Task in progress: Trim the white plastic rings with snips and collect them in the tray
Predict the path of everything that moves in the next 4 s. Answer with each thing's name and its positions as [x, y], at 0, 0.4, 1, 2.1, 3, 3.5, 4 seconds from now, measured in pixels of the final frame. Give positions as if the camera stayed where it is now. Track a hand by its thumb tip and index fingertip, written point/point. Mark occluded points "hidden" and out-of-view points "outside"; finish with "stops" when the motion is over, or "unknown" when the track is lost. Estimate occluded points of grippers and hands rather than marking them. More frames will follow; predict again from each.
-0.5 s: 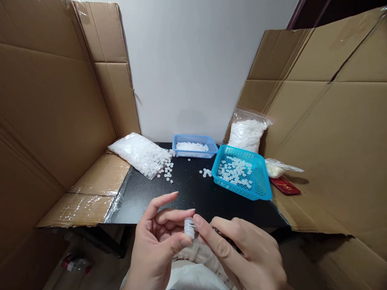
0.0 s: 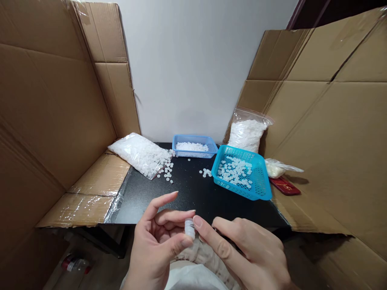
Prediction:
stack of white plastic rings: [190, 230] [189, 232] [186, 185] [181, 170] [179, 170] [178, 171] hidden
small metal thread snips: [202, 230] [228, 211] [197, 189] [193, 168] [199, 166] [195, 169] hidden
left hand: [196, 233]/[176, 196] [189, 231]/[169, 189] [187, 188]/[177, 164] [180, 176]/[178, 156] [180, 173]/[180, 168] [179, 173]/[180, 169] [170, 159]/[176, 166]
right hand: [216, 243]/[195, 219] [228, 212]/[216, 196] [186, 191]/[183, 184] [180, 171]/[184, 175] [189, 163]/[187, 165] [190, 168]/[183, 163] [170, 159]/[166, 158]

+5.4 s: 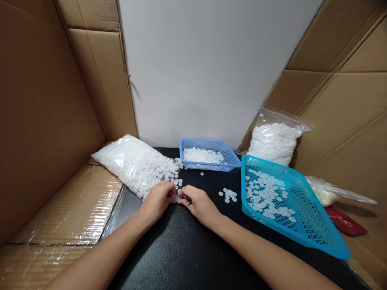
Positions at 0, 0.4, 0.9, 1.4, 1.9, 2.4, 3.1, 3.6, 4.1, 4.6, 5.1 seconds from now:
stack of white plastic rings: hidden hidden hidden [194, 203] [193, 199] [195, 206] [195, 207] [198, 201] [197, 199] [192, 193] [191, 194]
small metal thread snips: hidden [193, 195] [205, 189] [214, 193] [214, 200] [218, 204] [217, 206] [223, 202] [226, 200] [211, 194] [208, 198]
white plastic ring: hidden [184, 198] [188, 190] [195, 194] hidden hidden hidden hidden hidden hidden hidden
left hand: [180, 195]/[180, 188] [178, 193]/[174, 193] [185, 198]/[178, 196] [201, 203]/[192, 190] [197, 197]/[193, 183] [200, 204]/[199, 185] [199, 197]/[198, 191] [206, 216]/[200, 192] [202, 204]/[194, 191] [197, 197]/[191, 188] [196, 196]/[189, 191]
right hand: [181, 200]/[180, 202] [186, 196]/[184, 197] [187, 189]/[189, 190] [195, 193]/[196, 194] [188, 209]/[190, 196] [191, 219]/[194, 199] [193, 216]/[193, 202] [195, 205]/[198, 196] [201, 204]/[199, 184] [210, 198]/[201, 171] [208, 200]/[194, 184]

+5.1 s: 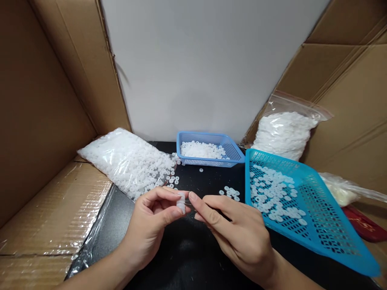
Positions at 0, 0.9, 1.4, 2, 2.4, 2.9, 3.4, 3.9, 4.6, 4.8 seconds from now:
stack of white plastic rings: [181, 205] [183, 208] [183, 210] [184, 206] [187, 209] [193, 230] [204, 249] [196, 223] [188, 205] [189, 204]
small metal thread snips: [203, 209] [202, 213] [202, 213] [204, 209] [224, 217] [212, 220] [215, 229] [222, 202] [211, 211] [211, 209]
left hand: [187, 208]/[179, 199] [189, 210]/[181, 204] [191, 210]/[181, 204] [192, 214]/[182, 189] [193, 218]/[187, 200] [196, 223]/[180, 219] [203, 249]/[202, 243] [203, 235]/[192, 218] [196, 214]/[183, 209] [194, 214]/[184, 213]
right hand: [204, 209]/[185, 192] [201, 213]/[186, 197] [205, 216]/[186, 198] [205, 207]/[187, 193] [193, 230]/[197, 195] [193, 244]/[182, 217] [205, 266]/[191, 242] [205, 217]/[194, 199] [194, 206]/[189, 199] [192, 205]/[187, 198]

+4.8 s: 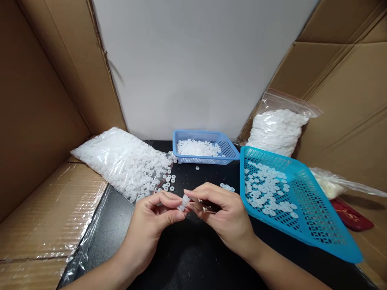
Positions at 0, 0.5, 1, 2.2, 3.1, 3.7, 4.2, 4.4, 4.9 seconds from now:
stack of white plastic rings: [184, 203] [185, 209] [185, 214] [180, 210] [180, 212] [182, 215] [183, 215] [181, 213] [180, 211]
small metal thread snips: [206, 207] [208, 205] [216, 204] [201, 209] [200, 210] [216, 199] [221, 203] [214, 209] [201, 212]
left hand: [189, 212]/[179, 211] [192, 220]/[186, 193] [193, 221]/[190, 202] [189, 221]/[174, 208] [191, 222]/[177, 208] [193, 227]/[181, 195] [194, 228]/[184, 201] [192, 222]/[182, 204] [188, 221]/[172, 216]
right hand: [187, 203]/[182, 197] [188, 204]/[184, 205] [204, 208]/[188, 190] [202, 213]/[186, 195] [204, 212]/[186, 196] [208, 192]/[193, 177] [202, 191]/[197, 185] [217, 219]/[194, 198] [205, 218]/[193, 210]

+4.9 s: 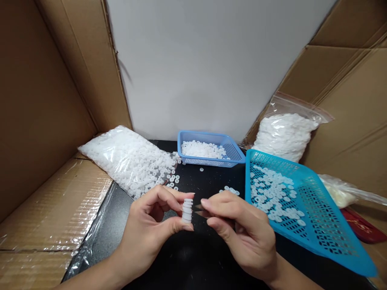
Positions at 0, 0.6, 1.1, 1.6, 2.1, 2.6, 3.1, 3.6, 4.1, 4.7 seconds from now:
stack of white plastic rings: [187, 210] [190, 212] [190, 213] [190, 210] [191, 211] [192, 213] [192, 215] [190, 212] [195, 216] [200, 221]
small metal thread snips: [209, 212] [209, 214] [206, 199] [209, 216] [207, 220] [210, 221] [213, 222] [218, 210] [206, 206] [220, 212]
left hand: [195, 221]/[180, 214] [195, 217]/[192, 200] [199, 226]/[193, 202] [197, 222]/[189, 213] [199, 224]/[189, 214] [202, 226]/[188, 215] [201, 228]/[189, 217] [196, 223]/[194, 199] [191, 216]/[208, 202] [204, 226]/[199, 192]
right hand: [213, 218]/[201, 209] [192, 216]/[196, 199] [205, 199]/[195, 193] [215, 217]/[200, 207] [212, 218]/[196, 211] [213, 221]/[196, 213] [219, 224]/[196, 215] [216, 213]/[208, 199] [185, 213]/[193, 207] [202, 225]/[192, 205]

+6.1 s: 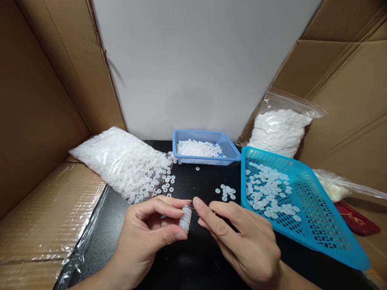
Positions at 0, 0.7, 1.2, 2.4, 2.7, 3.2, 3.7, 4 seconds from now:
small metal thread snips: [206, 212] [207, 212] [207, 212] [207, 215] [226, 200] [214, 216] [204, 223] [203, 223]
left hand: [190, 231]/[180, 218] [193, 231]/[182, 216] [192, 233]/[183, 217] [189, 235]/[185, 221] [190, 243]/[181, 226] [192, 244]/[185, 223] [194, 241]/[192, 229] [193, 239]/[193, 229]
right hand: [208, 215]/[191, 199] [210, 218]/[193, 202] [210, 217]/[192, 202] [212, 217]/[189, 201] [219, 196]/[204, 177] [214, 223]/[199, 204] [210, 225]/[194, 217] [210, 225]/[195, 217]

